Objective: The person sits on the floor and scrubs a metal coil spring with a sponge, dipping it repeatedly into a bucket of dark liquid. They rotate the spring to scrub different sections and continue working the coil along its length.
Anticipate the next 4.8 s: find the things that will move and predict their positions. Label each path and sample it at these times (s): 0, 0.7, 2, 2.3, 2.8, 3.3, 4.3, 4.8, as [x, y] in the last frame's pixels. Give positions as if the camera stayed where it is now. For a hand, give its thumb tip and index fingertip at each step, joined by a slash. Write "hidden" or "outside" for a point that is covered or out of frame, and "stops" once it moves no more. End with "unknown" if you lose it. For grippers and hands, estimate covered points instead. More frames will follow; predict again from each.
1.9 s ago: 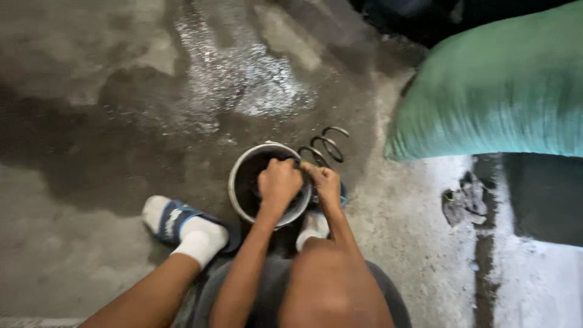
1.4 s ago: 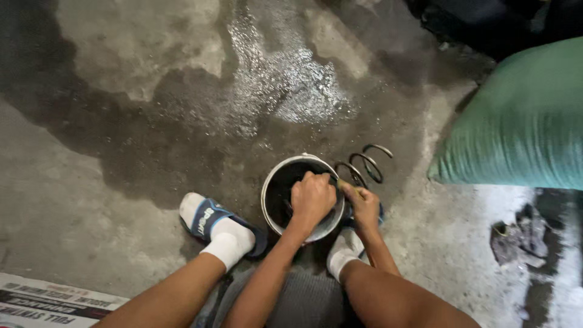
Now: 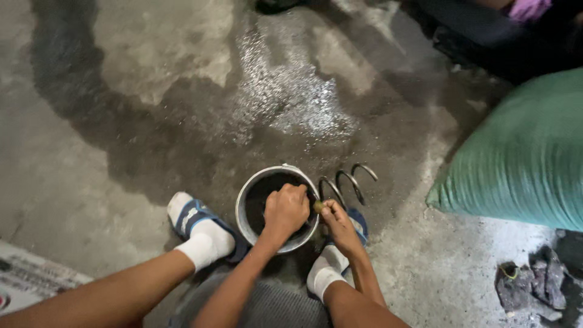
metal coil spring: [330, 190] [326, 187] [320, 190] [319, 193] [315, 192] stops
small yellow scrubbing sponge: [318, 207] [310, 190] [308, 192] [304, 189] stops
left hand: [306, 195]/[303, 195] [308, 192]/[306, 189] [307, 200]/[303, 190] [312, 215]/[297, 187] [338, 239]/[312, 200] [328, 215]/[298, 183] [320, 217]/[298, 186] [318, 216]/[296, 186]
right hand: [322, 209]/[319, 211] [313, 193]/[316, 205] [313, 213]/[314, 215] [314, 214]/[313, 212] [312, 218]/[312, 208] [310, 217]/[308, 215] [307, 212]/[309, 215] [308, 209]/[308, 210]

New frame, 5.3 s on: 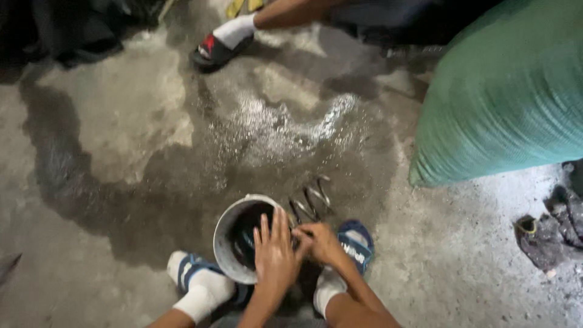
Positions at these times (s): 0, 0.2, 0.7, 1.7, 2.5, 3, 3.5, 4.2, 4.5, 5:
metal coil spring: [296, 210] [295, 211] [296, 211] [307, 201] [300, 206] [304, 231] stops
small yellow scrubbing sponge: [291, 219] [291, 222] [294, 218] [299, 211] hidden hidden hidden [238, 218] [245, 223] [254, 238]
small white bucket: [252, 240] [252, 240] [252, 240] [252, 240] [252, 240] [246, 254] [262, 234] [266, 247] [268, 244] [275, 257]
left hand: [311, 240]/[284, 212] [306, 247]/[283, 210] [300, 248]/[290, 217] [299, 227]/[296, 208] [285, 231]/[282, 221] [294, 254]/[298, 233] [296, 264]/[300, 248] [240, 212]/[238, 205] [245, 217]/[246, 208] [263, 234]/[262, 225]
right hand: [297, 234]/[296, 230] [295, 235]/[299, 237] [297, 234]/[299, 236] [310, 221]/[313, 222] [334, 231]/[344, 212] [252, 282]/[265, 266] [283, 233]/[324, 198] [283, 250]/[314, 226] [292, 244]/[312, 218] [299, 258]/[315, 232]

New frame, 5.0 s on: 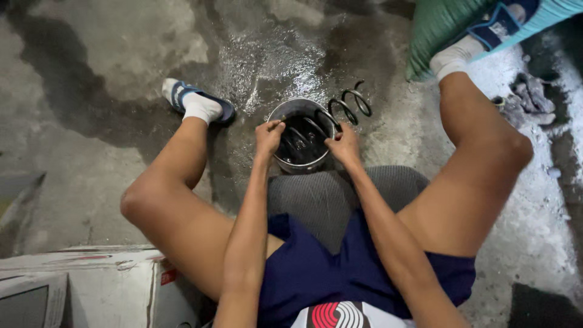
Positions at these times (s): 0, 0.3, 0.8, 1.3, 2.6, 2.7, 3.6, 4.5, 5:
metal coil spring: [330, 115] [330, 115] [330, 115] [330, 115] [328, 108] [328, 111] [334, 127] [329, 130] [337, 134]
small yellow scrubbing sponge: [281, 121] hidden hidden hidden hidden hidden hidden [333, 141] [332, 143]
left hand: [290, 113]/[286, 111] [297, 121]/[293, 113] [305, 117]/[302, 111] [316, 109]/[312, 105] [301, 103]/[298, 99] [297, 102]/[295, 101] [325, 111]/[329, 116] [312, 128]/[308, 139] [322, 133]/[316, 138]
right hand: [321, 135]/[333, 115] [319, 152]/[321, 136] [409, 60]/[420, 36] [350, 146]/[359, 124] [334, 97]/[329, 101] [332, 104]/[328, 106] [336, 129]/[340, 128] [333, 137]/[333, 140] [338, 145]/[341, 148]

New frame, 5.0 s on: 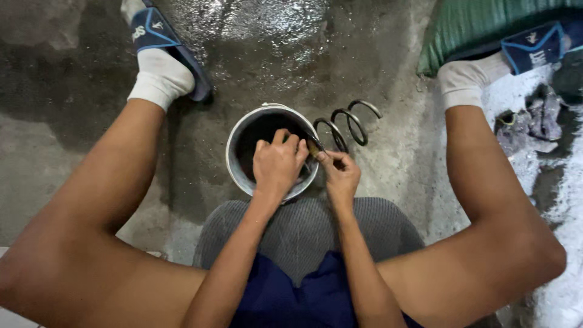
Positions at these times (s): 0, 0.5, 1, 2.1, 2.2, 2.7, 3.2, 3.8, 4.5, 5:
left hand: [304, 144]/[296, 145] [318, 149]/[302, 144] [311, 142]/[306, 141] [312, 147]/[306, 143] [311, 145]/[305, 141] [311, 139]/[311, 134] [310, 156]/[307, 139] [307, 151]/[311, 138] [298, 123]/[294, 121] [292, 137]/[287, 142]
right hand: [321, 154]/[325, 155] [326, 148]/[322, 149] [319, 141]/[319, 144] [317, 143]/[318, 150] [317, 136]/[320, 150] [331, 143]/[318, 146] [320, 150]/[314, 152] [315, 156]/[315, 155] [320, 156]/[316, 152] [319, 142]/[318, 152]

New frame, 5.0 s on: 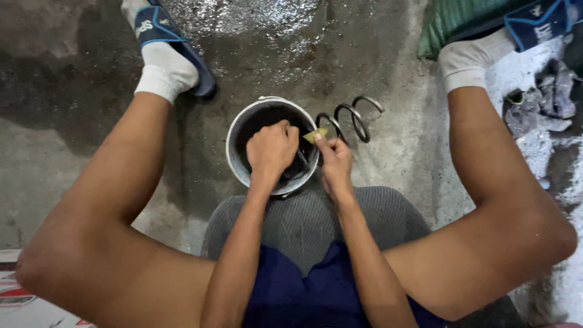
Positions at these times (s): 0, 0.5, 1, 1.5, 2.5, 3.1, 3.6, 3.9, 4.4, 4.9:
small yellow scrubbing sponge: [315, 136] [326, 141] [326, 137] [319, 134] [317, 137] [322, 138] [320, 136] [320, 136] [324, 135] [327, 144]
left hand: [291, 126]/[287, 132] [294, 125]/[288, 130] [296, 124]/[291, 130] [296, 125]/[291, 131] [304, 129]/[303, 131] [315, 151]/[302, 143] [298, 125]/[296, 125] stops
right hand: [319, 130]/[319, 141] [326, 141]/[323, 139] [321, 139]/[322, 143] [321, 130]/[326, 142] [337, 143]/[326, 132] [320, 141]/[318, 133] [322, 138]/[321, 144] [322, 137]/[322, 142] [328, 135]/[325, 145] [321, 147]/[320, 149]

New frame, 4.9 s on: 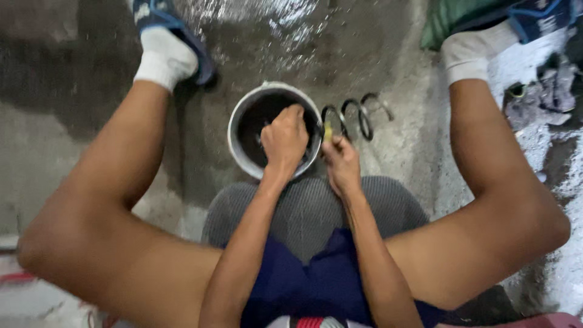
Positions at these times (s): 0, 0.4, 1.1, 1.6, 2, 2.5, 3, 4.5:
small yellow scrubbing sponge: [328, 133] [326, 133] [321, 123] [336, 111] [284, 107] [296, 128] [310, 151] [334, 133]
left hand: [300, 113]/[300, 111] [299, 113]/[298, 111] [298, 111]/[298, 109] [335, 124]/[329, 108] [287, 102]/[278, 106] [283, 112]/[278, 117] [302, 149]/[294, 158] [315, 138]/[311, 128]
right hand: [322, 135]/[321, 138] [322, 135]/[319, 137] [318, 120]/[316, 129] [347, 120]/[336, 120] [370, 128]/[358, 113] [365, 156]/[370, 131] [363, 160]/[365, 138] [335, 131]/[321, 131]

